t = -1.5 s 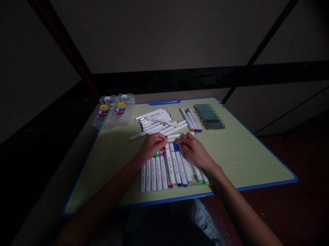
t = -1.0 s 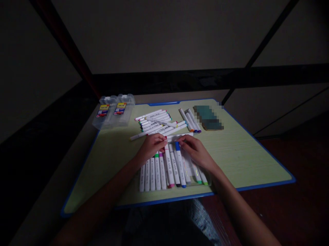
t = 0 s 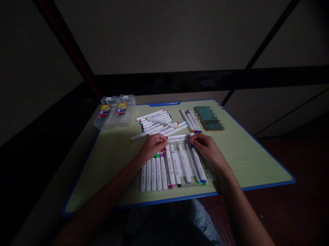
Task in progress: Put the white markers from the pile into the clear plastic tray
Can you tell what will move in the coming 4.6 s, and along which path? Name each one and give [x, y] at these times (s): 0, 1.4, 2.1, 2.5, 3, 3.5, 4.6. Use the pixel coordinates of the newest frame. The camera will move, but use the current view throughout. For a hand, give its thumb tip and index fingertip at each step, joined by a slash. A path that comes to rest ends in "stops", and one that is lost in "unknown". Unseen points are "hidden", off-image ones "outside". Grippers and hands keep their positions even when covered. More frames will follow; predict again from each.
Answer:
white marker with pink caps: [170, 165] [171, 161] [171, 162] [179, 163] [180, 162] [180, 163] [182, 165]
left hand: [169, 144]/[168, 143] [165, 138]/[162, 139] [166, 139]/[163, 140] [176, 139]/[173, 139] [176, 143]/[175, 142] [178, 145]/[177, 146] [178, 148]/[179, 149]
right hand: [190, 140]/[191, 143] [189, 141]/[189, 144] [204, 160]/[201, 160] [201, 186]/[196, 183] [193, 186]/[188, 178] [191, 187]/[187, 181] [192, 186]/[186, 180]

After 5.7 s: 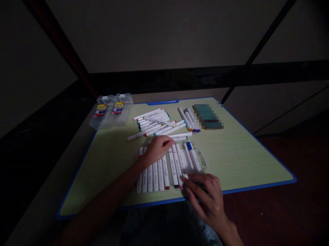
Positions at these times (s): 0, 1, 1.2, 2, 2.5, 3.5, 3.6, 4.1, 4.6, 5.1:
white marker with blue caps: [195, 163] [195, 162] [196, 160] [203, 156] stops
right hand: [190, 188]/[182, 181] [198, 176]/[205, 184] [201, 173]/[207, 182] [205, 169]/[213, 177] [197, 177]/[203, 174] [187, 184]/[190, 183] [187, 184]/[189, 183] [187, 184]/[189, 184] [188, 184]/[186, 181] [188, 184]/[186, 182]

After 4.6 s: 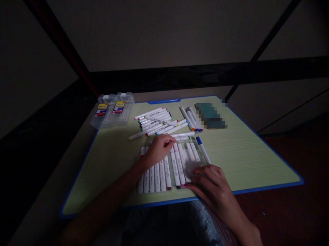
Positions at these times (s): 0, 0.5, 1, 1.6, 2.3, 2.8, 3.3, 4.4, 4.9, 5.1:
right hand: [190, 186]/[188, 183] [190, 186]/[188, 184] [194, 195]/[188, 191] [190, 194]/[183, 186] [191, 192]/[183, 183] [192, 193]/[185, 183] [193, 193]/[188, 190] stops

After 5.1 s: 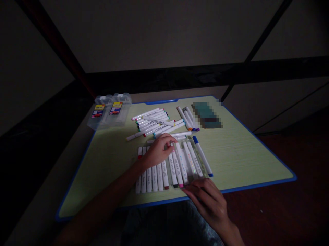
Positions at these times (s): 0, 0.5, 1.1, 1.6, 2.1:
left hand: [172, 147]/[178, 145] [180, 144]/[180, 143] [184, 140]/[184, 141] [184, 141]/[185, 142] [178, 142]/[186, 144]
right hand: [189, 192]/[185, 191] [189, 192]/[186, 191] [189, 191]/[185, 190] [191, 189]/[188, 186] [198, 186]/[194, 174]

